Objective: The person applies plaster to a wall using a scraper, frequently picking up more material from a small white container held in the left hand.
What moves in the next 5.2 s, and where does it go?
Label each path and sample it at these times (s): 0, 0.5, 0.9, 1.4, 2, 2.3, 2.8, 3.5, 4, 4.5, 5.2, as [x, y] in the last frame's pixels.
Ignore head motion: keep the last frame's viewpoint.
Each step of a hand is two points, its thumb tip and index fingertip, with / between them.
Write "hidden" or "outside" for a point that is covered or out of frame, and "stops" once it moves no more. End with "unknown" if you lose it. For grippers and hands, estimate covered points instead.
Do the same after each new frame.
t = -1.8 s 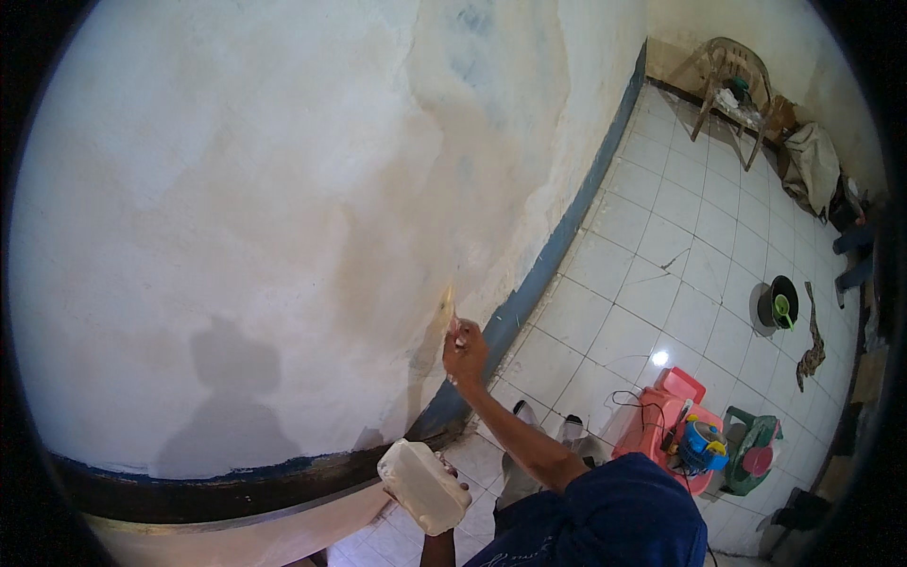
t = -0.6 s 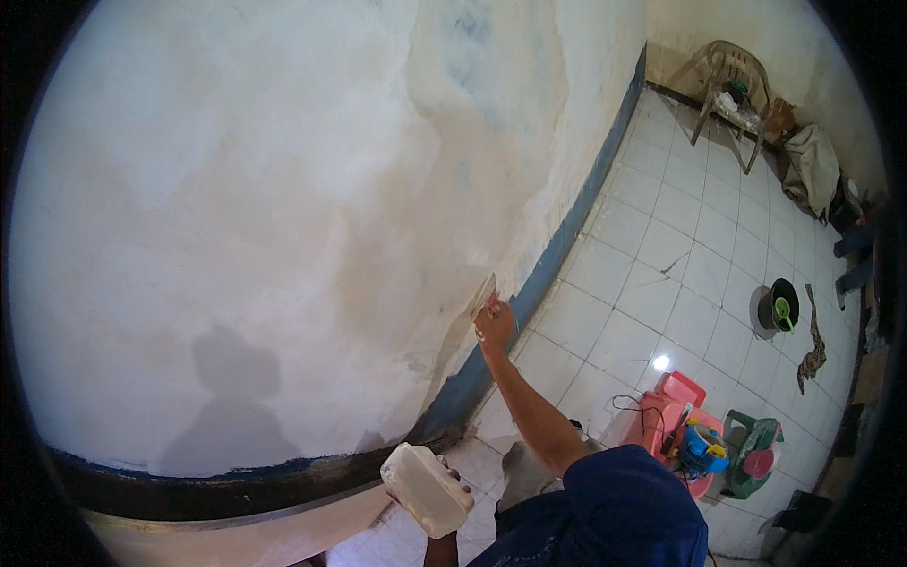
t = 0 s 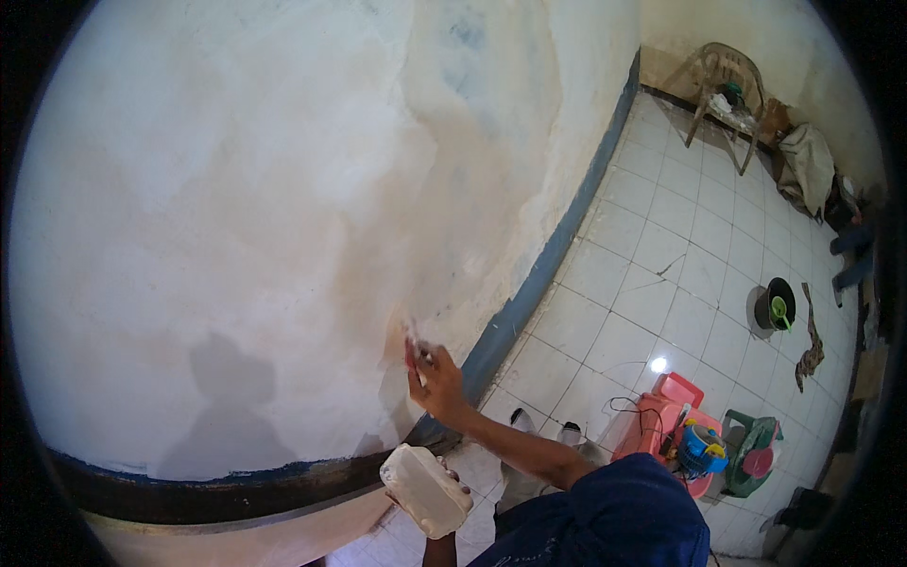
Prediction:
red plastic plaster scraper: [412, 344] [435, 328] [474, 314] [422, 374] [419, 368] [475, 351] [443, 385] [581, 289] [517, 13] outside outside
white rectangular plaster container: [425, 490] [422, 496] [423, 492] [422, 494] [424, 494] [423, 492] [423, 486] [475, 424] [470, 364] [475, 351] [481, 343]
left hand: [390, 496]/[425, 461] [381, 502]/[417, 467] [387, 497]/[421, 466] [381, 500]/[418, 466] [389, 500]/[422, 467] [388, 502]/[418, 466] [383, 495]/[418, 458] [419, 430]/[477, 386] [417, 361]/[476, 325] [421, 359]/[467, 317] [427, 350]/[480, 310]
right hand: [418, 365]/[412, 351] [433, 355]/[428, 341] [470, 335]/[469, 321] [427, 395]/[423, 382] [421, 386]/[420, 373] [467, 363]/[466, 352] [457, 401]/[452, 400] [597, 290]/[589, 289] [532, 27]/[529, 27] outside outside

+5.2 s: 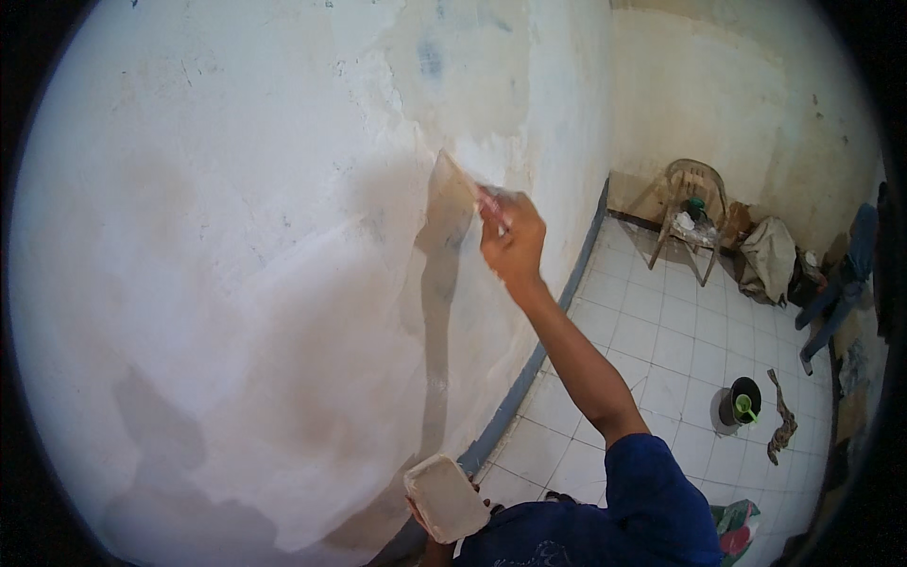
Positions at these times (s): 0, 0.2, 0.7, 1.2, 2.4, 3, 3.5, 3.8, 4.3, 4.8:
red plastic plaster scraper: [473, 193] [433, 286] [432, 315] [452, 256] [439, 332] [500, 347] [466, 328] [446, 333] [453, 318] [494, 359]
white rectangular plaster container: [446, 498] [443, 500] [443, 499] [443, 498] [442, 501] [443, 501] [439, 504] [435, 502] [430, 503] [428, 505]
left hand: [400, 502]/[446, 472] [394, 502]/[439, 470] [394, 501]/[440, 471] [395, 501]/[442, 471] [400, 503]/[440, 476] [397, 500]/[445, 474] [396, 499]/[446, 475] [386, 498]/[440, 473] [383, 499]/[433, 476] [378, 501]/[428, 477]
right hand: [487, 217]/[481, 200] [462, 290]/[441, 280] [460, 335]/[433, 318] [469, 283]/[453, 267] [452, 358]/[440, 351] [501, 358]/[501, 351] [473, 348]/[472, 338] [450, 360]/[439, 354] [458, 346]/[457, 331] [494, 370]/[495, 359]

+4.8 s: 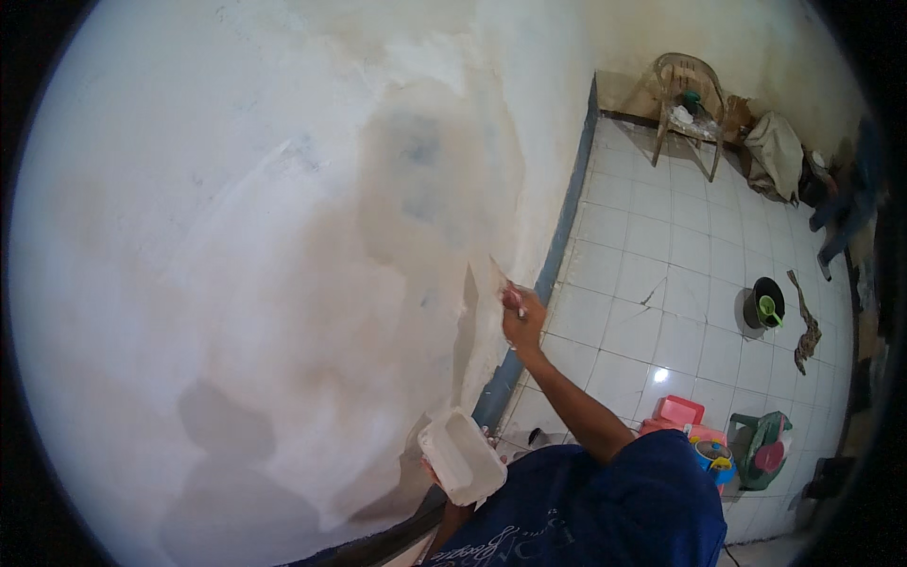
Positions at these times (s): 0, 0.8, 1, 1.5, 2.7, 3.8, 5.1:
red plastic plaster scraper: [505, 286] [476, 276] [479, 295] [475, 298] [458, 308] [456, 303] [534, 278]
left hand: [411, 462]/[457, 426] [416, 463]/[460, 427] [419, 464]/[462, 427] [423, 466]/[461, 428] [426, 465]/[463, 429] [428, 464]/[471, 430] [433, 470]/[469, 434]
right hand: [506, 298]/[505, 287] [492, 281]/[488, 278] [497, 284]/[489, 288] [495, 283]/[491, 301] [464, 283]/[478, 303] [460, 269]/[475, 293] [557, 289]/[570, 297]

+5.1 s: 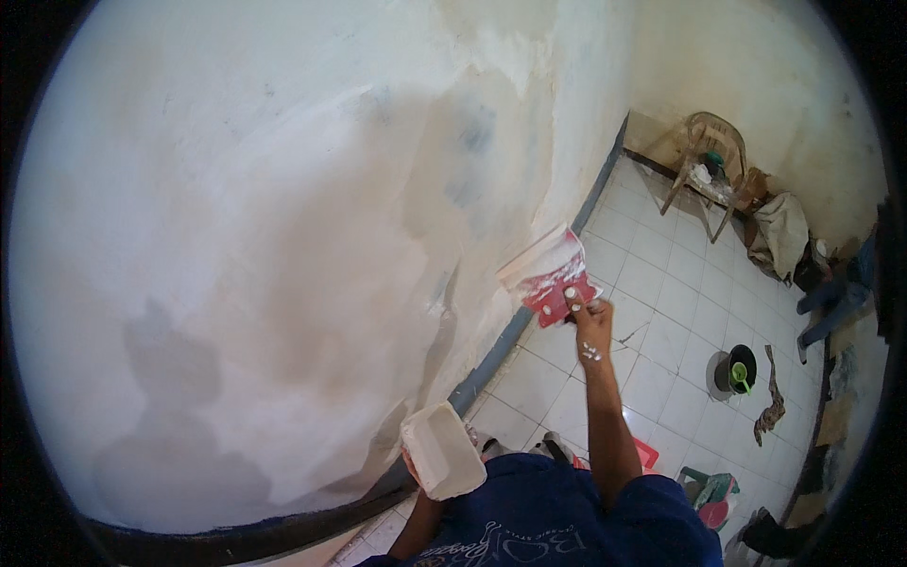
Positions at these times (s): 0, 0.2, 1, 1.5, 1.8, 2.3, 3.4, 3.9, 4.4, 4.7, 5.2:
red plastic plaster scraper: [550, 278] [522, 302] [470, 270] [436, 288] [413, 316] [484, 348] [439, 291] [477, 330] [449, 320] [438, 298] [508, 314]
white rectangular plaster container: [442, 451] [447, 455] [425, 494] [392, 491] [395, 492] [400, 491] [419, 492] stops
left hand: [398, 452]/[442, 422] [401, 462]/[448, 427] [380, 502]/[422, 464] [348, 492]/[390, 461] [347, 492]/[396, 463] [353, 490]/[402, 461] [373, 491]/[420, 462] [376, 491]/[422, 462] [373, 495]/[411, 463] [373, 489]/[418, 462] [377, 489]/[424, 461]
right hand: [570, 292]/[578, 304] [541, 308]/[537, 310] [467, 293]/[473, 268] [426, 315]/[433, 292] [400, 347]/[409, 321] [490, 358]/[486, 353] [437, 271]/[443, 291] [496, 305]/[491, 329] [463, 298]/[469, 316] [442, 270]/[446, 290] [516, 297]/[511, 321]

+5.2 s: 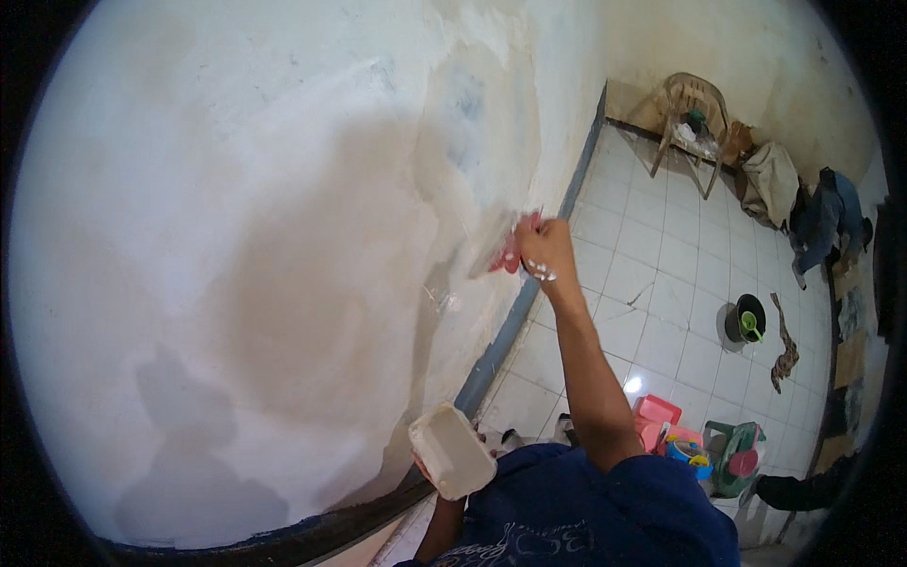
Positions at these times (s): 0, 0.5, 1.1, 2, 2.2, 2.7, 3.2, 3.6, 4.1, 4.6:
red plastic plaster scraper: [510, 244] [481, 213] [501, 219] [452, 269] [439, 259] [436, 189] [496, 240] [485, 220] [472, 183] [469, 245]
right hand: [515, 226]/[514, 250] [484, 197]/[492, 211] [519, 198]/[520, 225] [454, 248]/[464, 268] [446, 231]/[457, 256] [465, 174]/[476, 211] [512, 219]/[519, 234] [495, 201]/[504, 207] [486, 159]/[495, 174] [484, 218]/[488, 233]

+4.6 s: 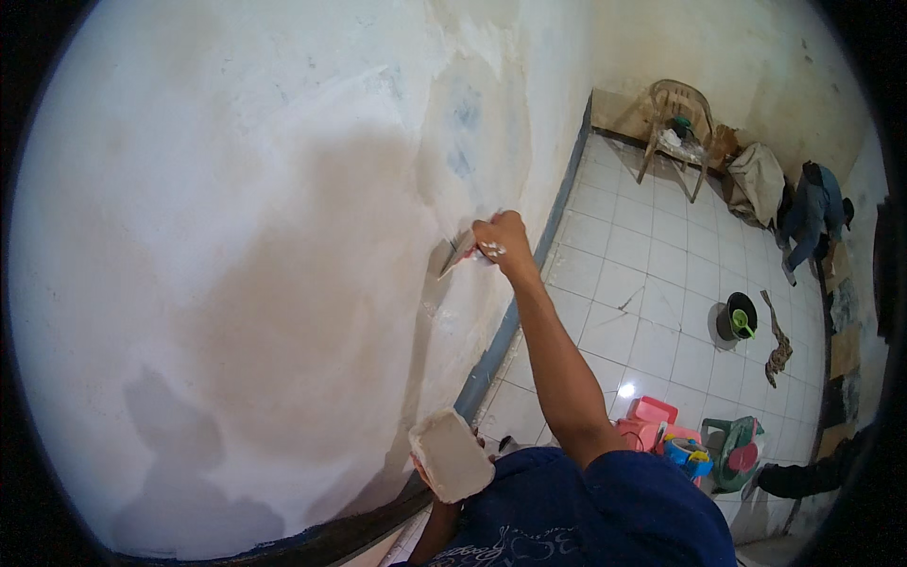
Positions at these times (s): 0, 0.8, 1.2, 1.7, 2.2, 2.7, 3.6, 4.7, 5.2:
red plastic plaster scraper: [466, 249] [468, 265] [465, 204] [496, 254] [451, 145] [471, 293] [500, 270] [472, 171] [463, 246]
right hand: [480, 224]/[484, 238] [480, 246]/[485, 259] [483, 188]/[484, 212] [496, 240]/[502, 251] [473, 124]/[478, 144] [473, 280]/[478, 292] [506, 252]/[509, 268] [493, 156]/[496, 174] [469, 220]/[482, 229]

